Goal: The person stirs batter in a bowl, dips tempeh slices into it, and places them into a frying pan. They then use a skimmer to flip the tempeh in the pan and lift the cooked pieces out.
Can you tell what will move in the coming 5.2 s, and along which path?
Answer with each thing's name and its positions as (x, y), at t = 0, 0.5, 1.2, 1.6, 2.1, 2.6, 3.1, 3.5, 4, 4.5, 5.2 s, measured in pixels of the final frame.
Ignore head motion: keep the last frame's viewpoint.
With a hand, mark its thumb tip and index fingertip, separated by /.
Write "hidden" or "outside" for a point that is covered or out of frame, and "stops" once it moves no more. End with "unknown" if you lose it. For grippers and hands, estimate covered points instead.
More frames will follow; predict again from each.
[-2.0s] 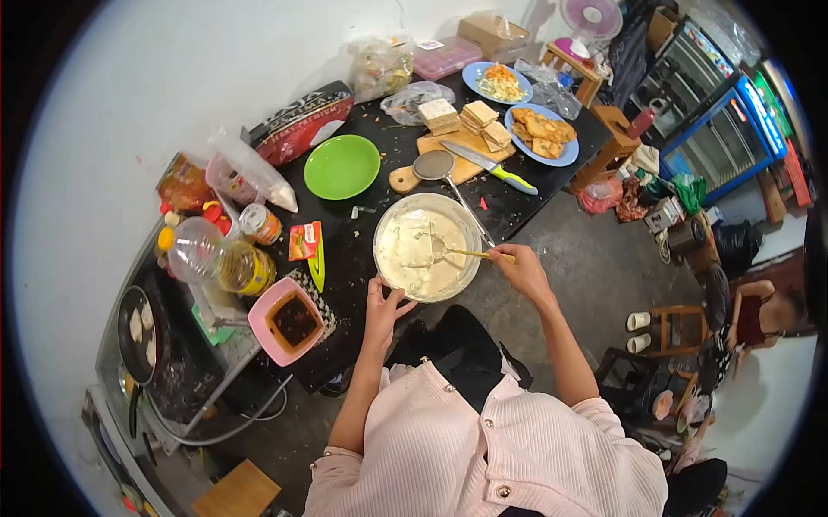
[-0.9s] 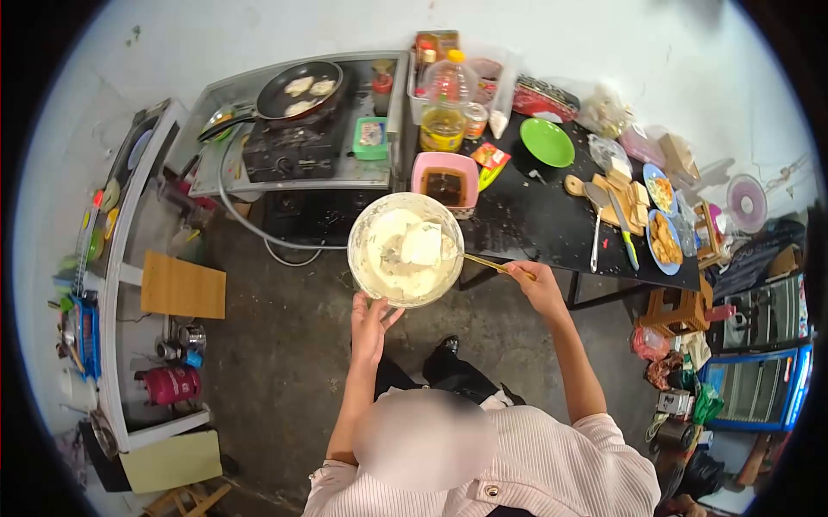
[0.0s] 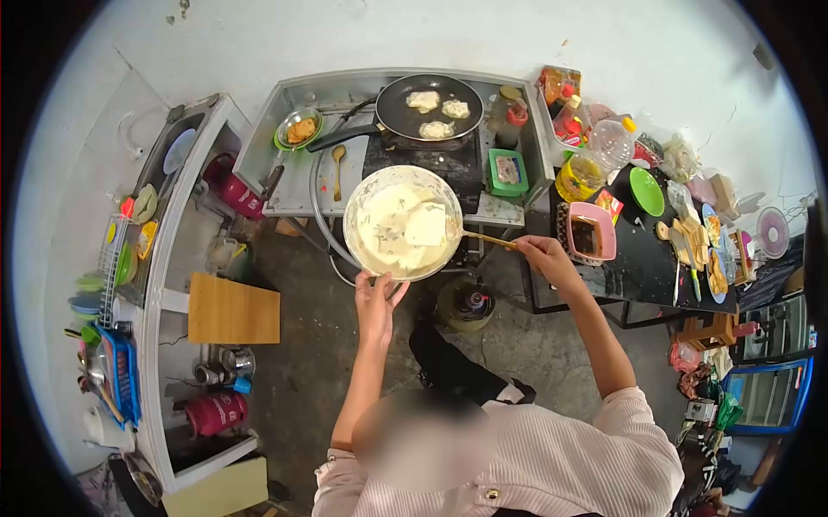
clear bowl of batter: (402, 222) (377, 184) (366, 188) (352, 199) (352, 200) (350, 203) (353, 205) (357, 204) (356, 204) (381, 211) (352, 211)
gold spoon: (479, 237) (454, 199) (447, 124) (435, 118) (426, 107) (425, 98) (432, 111) (439, 110) (415, 109) (439, 121) (412, 120)
batter-coated tempeh slice: (426, 225) (409, 204) (411, 117) stops
left hand: (388, 274)/(379, 270) (362, 230)/(354, 228) (342, 227)/(338, 227) (332, 239)/(327, 236) (332, 240)/(328, 236) (329, 242)/(326, 238) (333, 243)/(330, 239) (335, 242)/(332, 238) (333, 241)/(331, 237) (345, 241)/(342, 238) (322, 244)/(320, 240)
right hand: (519, 242)/(509, 249) (491, 204)/(484, 213) (473, 131)/(467, 139) (454, 118)/(458, 124) (443, 104)/(450, 107) (438, 100)/(446, 104) (452, 117)/(455, 118) (455, 115)/(462, 118) (433, 122)/(435, 120) (462, 134)/(465, 137) (432, 143)/(430, 134)

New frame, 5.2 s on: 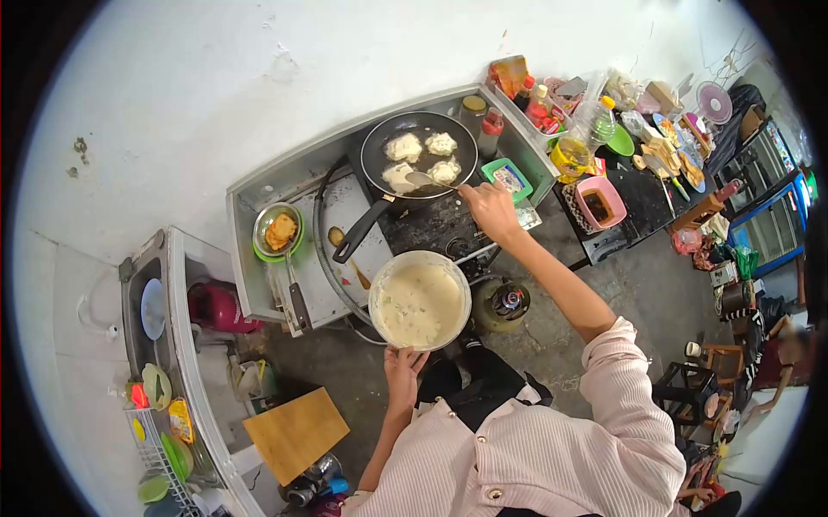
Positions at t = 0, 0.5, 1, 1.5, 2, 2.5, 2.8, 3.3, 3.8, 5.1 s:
clear bowl of batter: (419, 300) (419, 304) (418, 304) (418, 301) (487, 289) (630, 330) (663, 352) (692, 321) (710, 272) (658, 186)
gold spoon: (437, 184) (436, 183) (435, 185) (451, 167) (549, 285) (653, 331) (694, 361) (713, 324) (734, 286) (680, 186)
left hand: (410, 347)/(403, 344) (410, 349)/(402, 347) (408, 349)/(402, 345) (408, 347)/(402, 343) (460, 326)/(455, 317) (602, 341)/(602, 331) (642, 353)/(642, 347) (678, 316)/(677, 312) (700, 265)/(697, 261) (664, 204)/(658, 204)
right hand: (471, 199)/(464, 191) (469, 199)/(467, 194) (467, 202)/(462, 194) (483, 185)/(484, 182) (579, 298)/(575, 297) (655, 361)/(657, 350) (694, 384)/(696, 374) (711, 349)/(716, 335) (737, 303)/(736, 298) (690, 195)/(682, 192)

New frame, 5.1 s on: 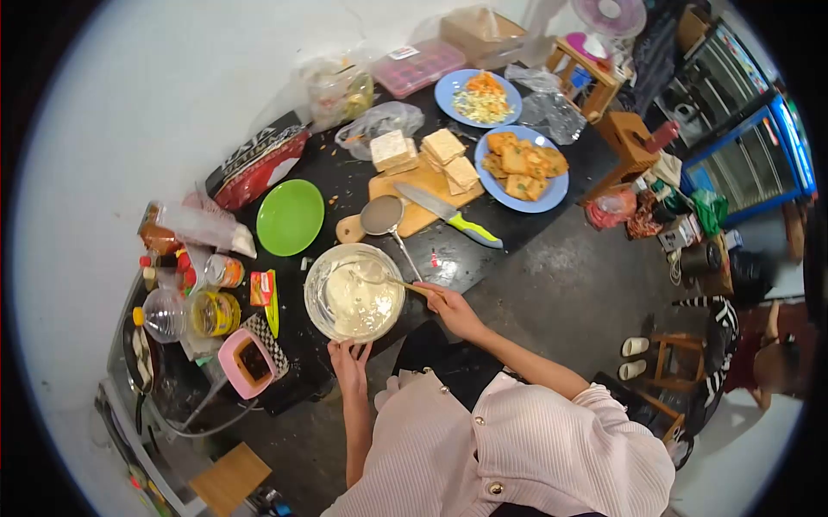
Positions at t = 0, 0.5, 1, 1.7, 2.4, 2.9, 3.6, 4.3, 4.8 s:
clear bowl of batter: (353, 292) (335, 291) (332, 294) stops
gold spoon: (399, 283) (353, 270) (322, 290) (339, 284) (328, 302) (342, 301) (335, 297) (330, 277) (323, 294)
right hand: (428, 293)/(416, 286) (370, 261)/(354, 252) (346, 304)/(337, 305) (344, 261)/(346, 270) (344, 296)/(341, 295) (371, 312)/(359, 313) (359, 309)/(349, 309) (345, 279)/(330, 277) (349, 305)/(323, 312)

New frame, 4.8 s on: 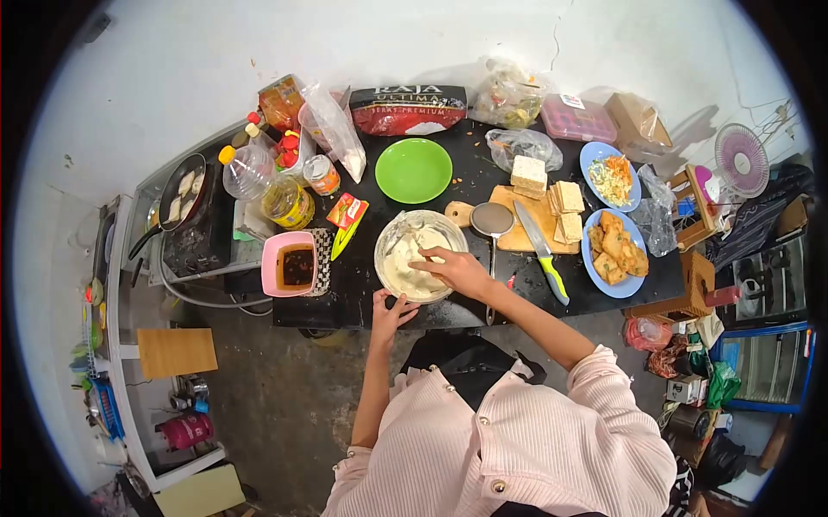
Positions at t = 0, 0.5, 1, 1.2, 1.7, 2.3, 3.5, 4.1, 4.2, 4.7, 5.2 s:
gold spoon: (422, 249) (429, 251) (449, 254) (447, 257) (452, 247) (472, 249) (433, 268) (451, 250) (446, 233) (442, 237) (446, 286)
left hand: (404, 294)/(395, 293) (404, 295)/(391, 292) (403, 293)/(393, 290) (402, 288)/(396, 287) (396, 287)/(396, 288) (379, 278)/(382, 278) (397, 288)/(387, 275) (400, 282)/(383, 263) (400, 283)/(382, 264) (398, 291)/(385, 267) (405, 297)/(385, 269)
right hand: (437, 272)/(414, 264) (438, 267)/(424, 264) (459, 279)/(447, 265) (458, 295)/(439, 282) (468, 290)/(453, 275) (479, 260)/(486, 254) (459, 282)/(452, 274) (481, 265)/(475, 256) (473, 250)/(468, 240) (472, 260)/(461, 246) (476, 293)/(471, 290)

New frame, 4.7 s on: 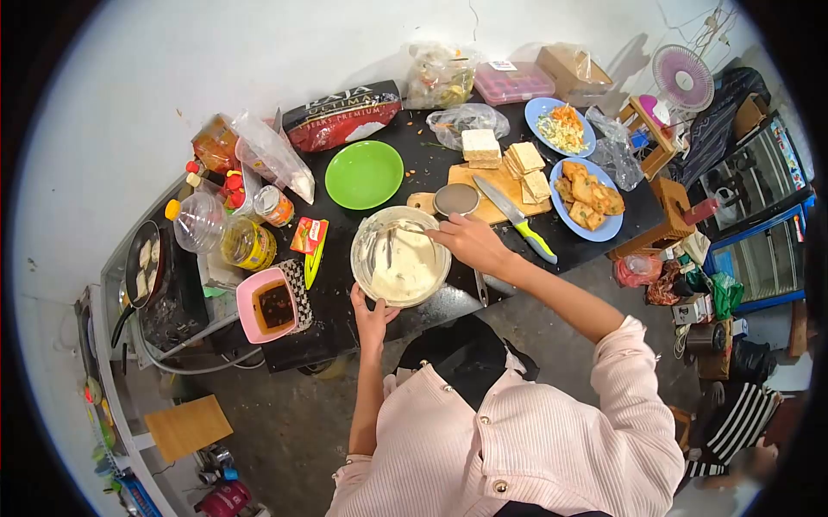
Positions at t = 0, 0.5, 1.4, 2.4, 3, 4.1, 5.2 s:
gold spoon: (411, 230) (430, 275) (453, 236) (421, 204) (420, 208) (431, 187) (431, 187)
left hand: (383, 300)/(363, 279) (392, 303)/(363, 282) (392, 296)/(371, 276) (391, 299)/(371, 282) (392, 298)/(373, 284) (373, 290)/(360, 280) (362, 276)/(353, 269)
right hand: (449, 245)/(433, 234) (463, 277)/(457, 275) (479, 259)/(472, 246) (428, 182)/(423, 190) (423, 184)/(421, 190) (486, 247)/(485, 237) (549, 240)/(550, 231)

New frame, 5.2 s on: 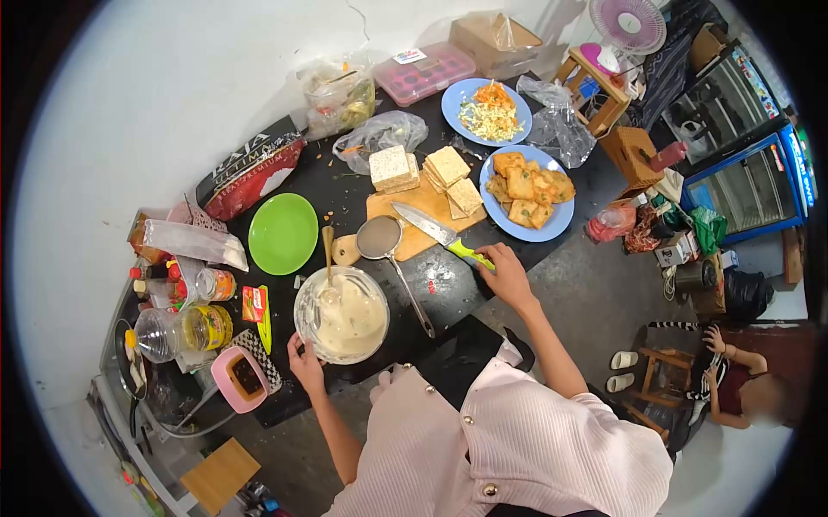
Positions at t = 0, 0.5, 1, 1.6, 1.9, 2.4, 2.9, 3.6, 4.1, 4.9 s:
clear bowl of batter: (342, 314) (326, 324) stops
gold spoon: (329, 265) (329, 265) (329, 265) (329, 265) (329, 265) (329, 265) (329, 265) (329, 265) (329, 265) (308, 299)
metal mesh skimmer: (391, 257) (391, 257) (390, 251) (460, 228) (542, 187) stops
raw tempeh slice: (448, 164) (448, 164) (448, 164) (448, 164) (448, 164) (448, 164) (448, 164) (443, 166) (429, 190) (328, 332)
left hand: (307, 339)/(298, 333) (292, 352)/(271, 352) (357, 308)/(327, 296) (387, 281)/(380, 273) (421, 271)/(416, 263) (398, 194)/(381, 164) (439, 207)/(425, 181) (453, 201)/(432, 178) (446, 199)/(414, 188) (324, 332)/(319, 325)
right hand: (482, 264)/(482, 254) (423, 307)/(431, 297) (431, 299)/(435, 296) (515, 267)/(509, 271) (563, 244)/(561, 245) (581, 231)/(586, 226) (485, 191)/(488, 182) (448, 167)/(456, 151) (451, 163)/(456, 157) (343, 285)/(336, 262)

